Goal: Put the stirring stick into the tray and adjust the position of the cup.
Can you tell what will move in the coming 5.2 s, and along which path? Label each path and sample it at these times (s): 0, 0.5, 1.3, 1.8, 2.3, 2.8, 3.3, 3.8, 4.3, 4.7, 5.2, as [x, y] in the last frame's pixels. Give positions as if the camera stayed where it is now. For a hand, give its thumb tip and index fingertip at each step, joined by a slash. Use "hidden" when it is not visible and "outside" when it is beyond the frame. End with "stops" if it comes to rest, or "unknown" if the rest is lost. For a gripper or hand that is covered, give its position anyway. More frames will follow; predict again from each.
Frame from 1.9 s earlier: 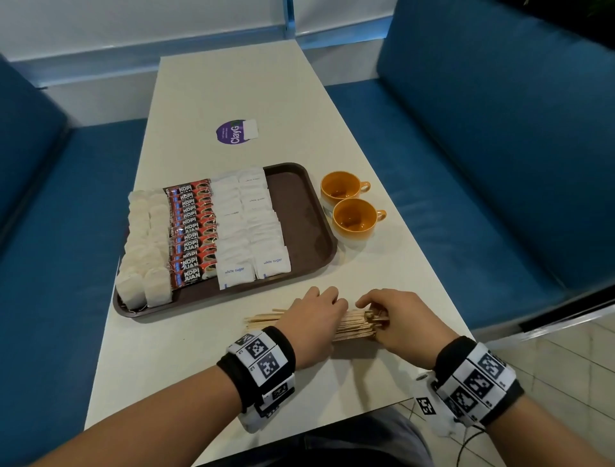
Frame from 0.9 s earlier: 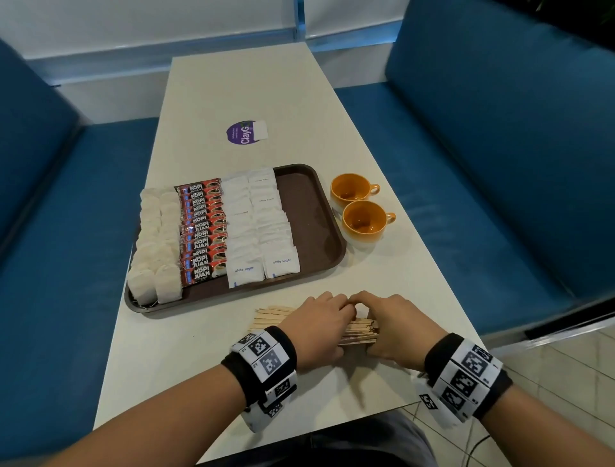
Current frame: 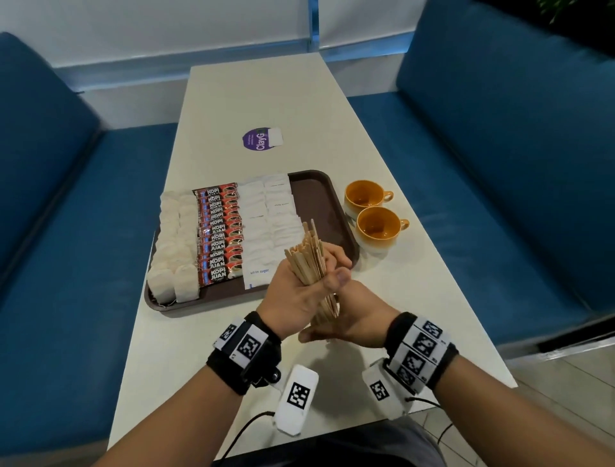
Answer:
bundle of wooden stirring sticks: [314, 272] [311, 271] [321, 284] [321, 282] [321, 286] [291, 247] [318, 192] [307, 205] stops
left hand: [348, 269]/[335, 276] [337, 252]/[306, 201] [339, 241]/[344, 256] [347, 242]/[351, 251] [357, 259]/[334, 260] [295, 192]/[292, 220] [284, 220]/[277, 199] [298, 266]/[298, 230] [306, 263]/[303, 225] [311, 258]/[306, 222] [331, 251]/[318, 211]
right hand: [299, 335]/[294, 279] [294, 308]/[296, 299] [292, 296]/[300, 295] [293, 296]/[294, 289] [293, 296]/[295, 278] [278, 274]/[280, 225] [304, 192]/[314, 189] [300, 205]/[310, 206] [305, 205]/[304, 187] [311, 208]/[306, 188] [313, 218]/[316, 201]

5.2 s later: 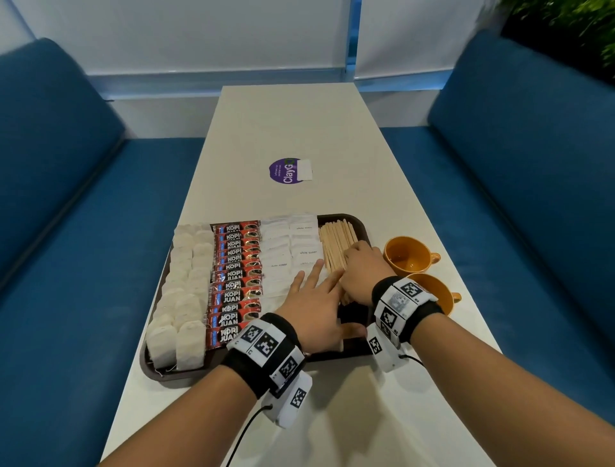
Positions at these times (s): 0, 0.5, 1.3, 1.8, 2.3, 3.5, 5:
bundle of wooden stirring sticks: [341, 257] [342, 255] [341, 255] [345, 256] [345, 255] [349, 267] [321, 205]
brown tray with sachets: [269, 290] [269, 290] [269, 290] [269, 290] [269, 290] [277, 291] [260, 225]
left hand: [367, 325]/[352, 269] [364, 309]/[355, 275] [350, 311]/[364, 301] [352, 317]/[347, 309] [353, 309]/[347, 301] [179, 386]/[189, 368] [176, 280]/[180, 281]
right hand: [345, 275]/[348, 253] [346, 272]/[342, 246] [355, 273]/[352, 273] [360, 307]/[365, 311] [356, 301]/[356, 295] [374, 361]/[364, 340] [335, 262]/[329, 262]

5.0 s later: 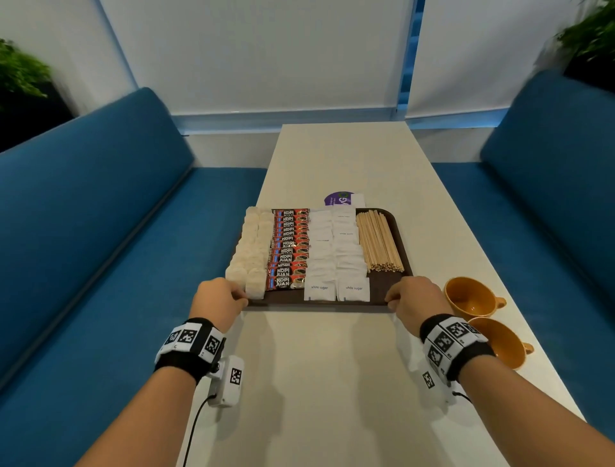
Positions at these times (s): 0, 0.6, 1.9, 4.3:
brown tray with sachets: [320, 255] [316, 243] [311, 247] [311, 247]
orange cup: [470, 299] [470, 299] [473, 300] [408, 204]
left hand: [242, 300]/[245, 301] [243, 285]/[245, 286] [473, 323]/[488, 282] unknown
right hand: [393, 298]/[386, 296] [386, 284]/[379, 285] [490, 372]/[500, 320] unknown

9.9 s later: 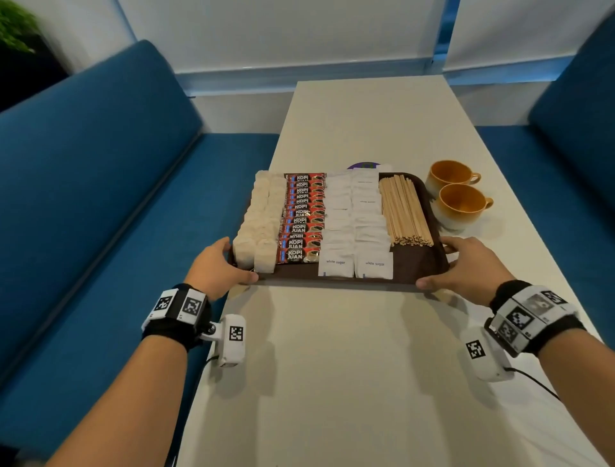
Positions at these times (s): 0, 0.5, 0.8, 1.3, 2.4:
left hand: [256, 277]/[234, 243] [347, 278]/[320, 245] [344, 280]/[322, 249] [337, 291]/[318, 256] [333, 292]/[319, 258]
right hand: [415, 282]/[436, 241] [365, 265]/[389, 252] [362, 265]/[391, 243] [379, 264]/[401, 252] [397, 268]/[404, 256]

